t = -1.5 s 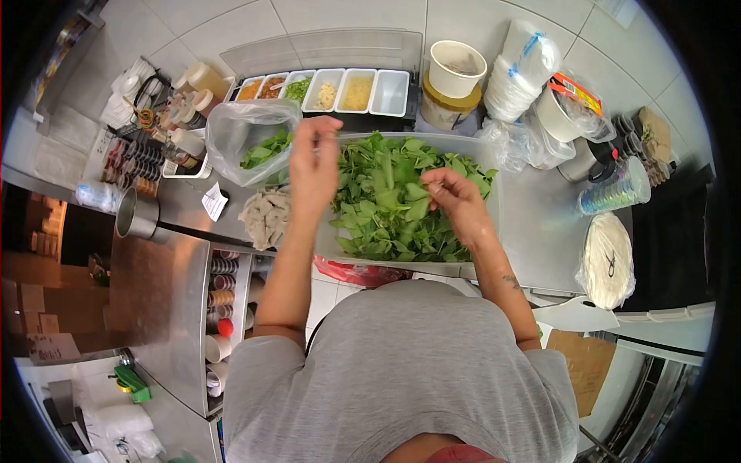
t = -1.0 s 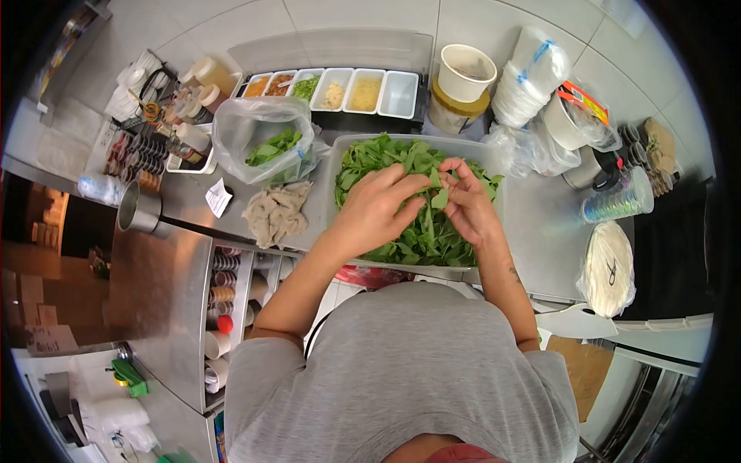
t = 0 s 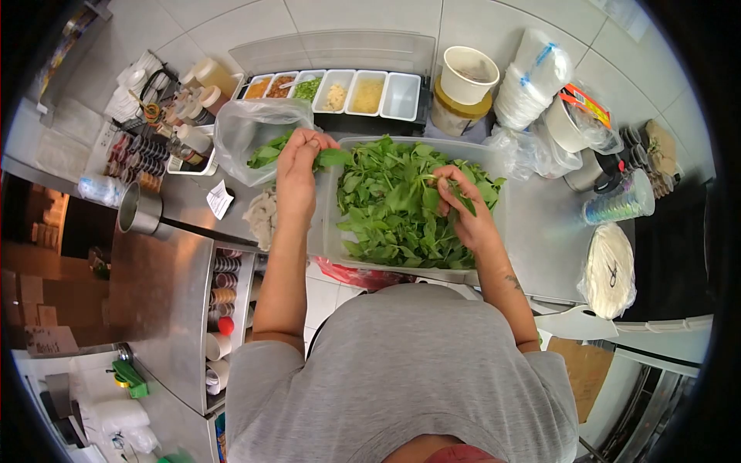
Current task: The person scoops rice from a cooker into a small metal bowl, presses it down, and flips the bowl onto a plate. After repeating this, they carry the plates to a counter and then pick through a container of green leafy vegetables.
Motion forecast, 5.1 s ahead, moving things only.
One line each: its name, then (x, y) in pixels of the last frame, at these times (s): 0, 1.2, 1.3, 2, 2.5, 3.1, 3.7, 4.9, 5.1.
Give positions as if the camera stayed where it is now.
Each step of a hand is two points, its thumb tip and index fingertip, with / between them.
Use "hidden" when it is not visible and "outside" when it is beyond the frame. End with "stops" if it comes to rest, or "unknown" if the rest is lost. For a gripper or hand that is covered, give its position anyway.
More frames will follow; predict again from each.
leafy green sprig: (449, 189) (419, 189) (417, 191) (431, 189) (420, 194) (409, 192) (467, 192) hidden hidden
left hand: (318, 143)/(327, 141) (397, 195)/(404, 184) (401, 198)/(407, 189) (355, 167)/(358, 157) (408, 204)/(410, 185) (394, 191)/(394, 186) (267, 123)/(270, 117) (371, 198)/(374, 185) (368, 195)/(367, 188)
right hand: (437, 182)/(433, 182) (424, 182)/(423, 191) (419, 183)/(419, 191) (437, 180)/(429, 183) (429, 194)/(426, 190) (419, 196)/(422, 192) (470, 208)/(460, 174) (402, 188)/(397, 179) (392, 198)/(386, 193)

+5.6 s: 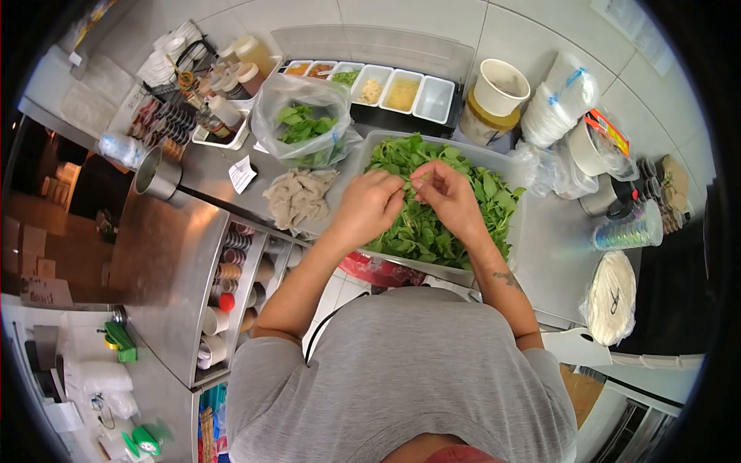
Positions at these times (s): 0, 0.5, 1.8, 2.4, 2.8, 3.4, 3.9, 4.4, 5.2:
leafy green sprig: (409, 185) (462, 183) hidden hidden hidden hidden hidden hidden hidden
large leafy green sprig: hidden hidden hidden (408, 161) (425, 145) (482, 159) (459, 181) (457, 193) (442, 168)
left hand: (399, 195)/(398, 187) (334, 117)/(341, 115) (416, 156)/(416, 144) (408, 167)/(409, 149) (416, 160)/(414, 147) (386, 198)/(392, 177) (426, 179)/(425, 173) (439, 194)/(437, 184) (540, 184)/(543, 176)
right hand: (415, 184)/(415, 180) (465, 172)/(467, 163) (470, 220)/(466, 180) (492, 211)/(488, 192) (450, 220)/(457, 196) (477, 180)/(474, 178) (482, 201)/(479, 188) (479, 197)/(478, 191) (623, 148)/(626, 141)

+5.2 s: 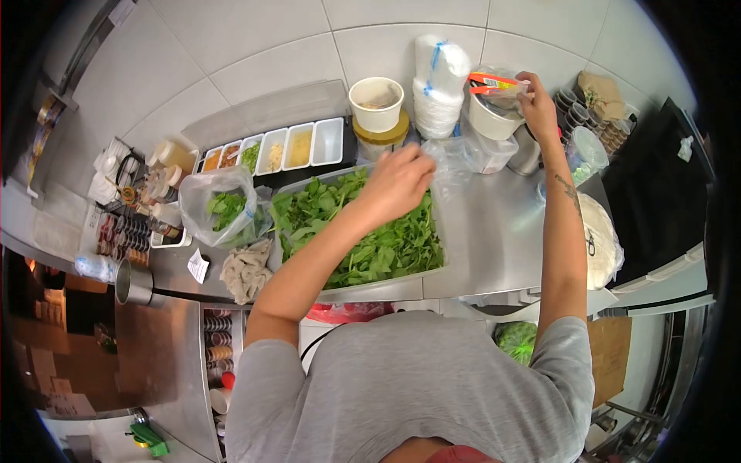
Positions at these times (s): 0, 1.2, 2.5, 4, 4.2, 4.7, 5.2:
left hand: (428, 181)/(428, 172) (506, 136)/(468, 98) (506, 136)/(467, 101) (495, 126)/(468, 104) (484, 102)/(471, 98) (482, 97)/(471, 92) (423, 127)/(414, 126)
right hand: (519, 95)/(519, 86) (505, 113)/(503, 106) (503, 118)/(498, 107) (503, 121)/(489, 105) (507, 123)/(491, 106) (504, 123)/(494, 106) (511, 147)/(513, 115)

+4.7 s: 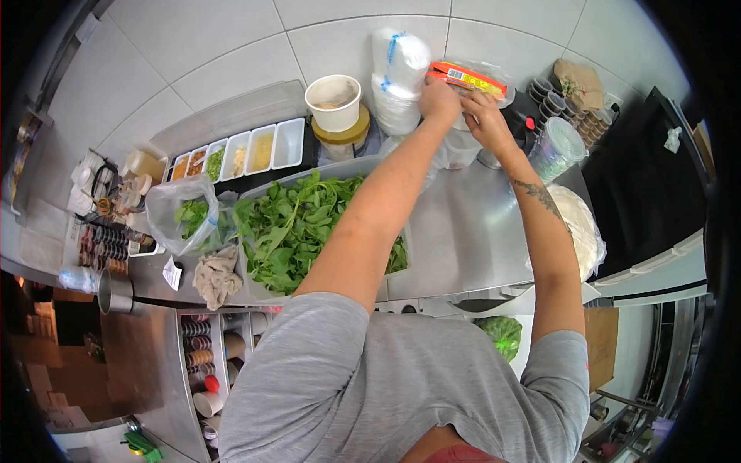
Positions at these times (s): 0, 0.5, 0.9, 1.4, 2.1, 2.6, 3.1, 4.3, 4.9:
large leafy green sprig: (281, 222) (279, 223) (277, 223) (276, 240) (277, 246) (299, 227) (283, 222) (280, 225) (275, 227)
left hand: (447, 90)/(435, 84) (376, 126)/(368, 125) (277, 230)/(271, 226) (265, 226)/(270, 224) (254, 201)/(260, 198) (284, 227)/(280, 219) (247, 224)/(248, 222) (275, 239)/(269, 228) (273, 243)/(272, 233)
right hand: (470, 116)/(457, 99) (472, 142)/(473, 108) (335, 200)/(332, 192) (274, 220)/(281, 220) (283, 214)/(288, 219) (296, 199)/(301, 207) (298, 203)/(299, 212) (288, 209)/(290, 205) (286, 232)/(288, 226)

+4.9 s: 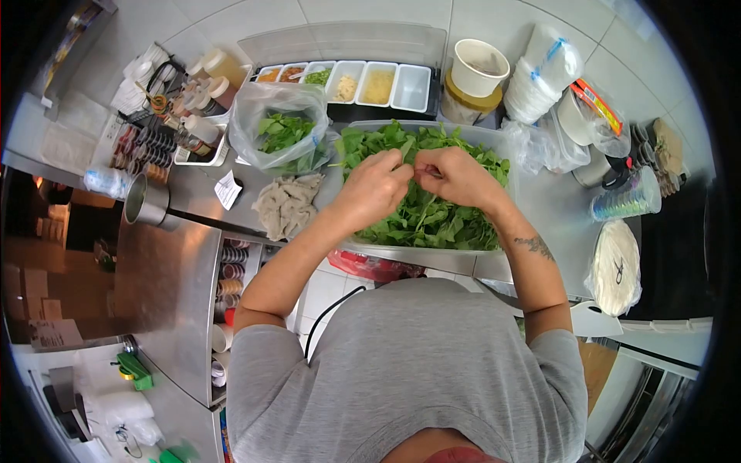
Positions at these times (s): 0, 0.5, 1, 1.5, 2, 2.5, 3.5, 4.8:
large leafy green sprig: (412, 169) (406, 172) (413, 161) (469, 157) hidden hidden hidden hidden
leafy green sprig: hidden hidden hidden hidden hidden hidden (454, 180) (417, 159)
left hand: (402, 185)/(407, 174) (364, 139)/(370, 138) (400, 170)/(403, 154) (296, 130)/(301, 129) (278, 117)/(278, 103) (378, 161)/(390, 149) (432, 188)/(428, 182) (388, 137)/(390, 138)
right hand: (423, 178)/(427, 173) (427, 177)/(428, 172) (427, 161)/(428, 156) (483, 166)/(481, 162) (469, 201)/(468, 173) (465, 225)/(459, 205) (470, 179)/(464, 163) (432, 142)/(437, 146)

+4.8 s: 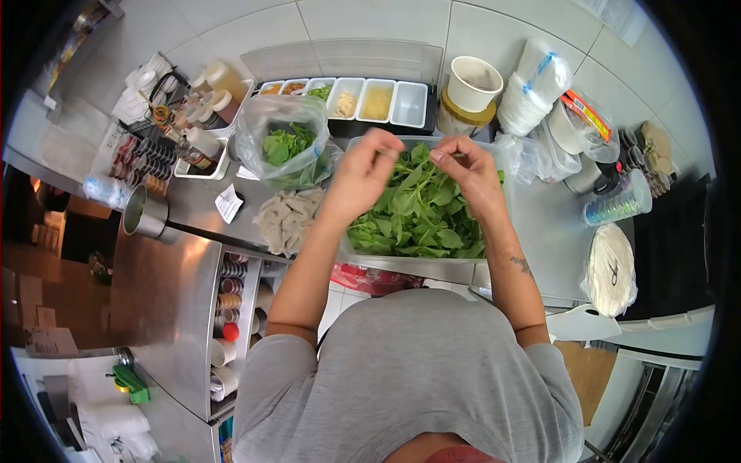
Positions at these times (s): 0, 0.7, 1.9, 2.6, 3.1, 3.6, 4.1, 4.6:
leafy green sprig: (419, 171) (444, 181) (423, 152) (455, 155) (437, 151) (489, 182) hidden hidden
left hand: (392, 151)/(394, 152) (425, 169)/(426, 168) (400, 160)/(403, 152) (365, 128)/(370, 129) (428, 158)/(431, 146) (368, 120)/(374, 119) (373, 129)/(382, 129) (366, 162)/(365, 160)
right hand: (433, 155)/(438, 158) (459, 151)/(465, 155) (437, 142)/(435, 143) (473, 156)/(471, 152) (458, 152)/(458, 152) (494, 184)/(496, 179) (399, 190)/(405, 182) (407, 185)/(406, 180)

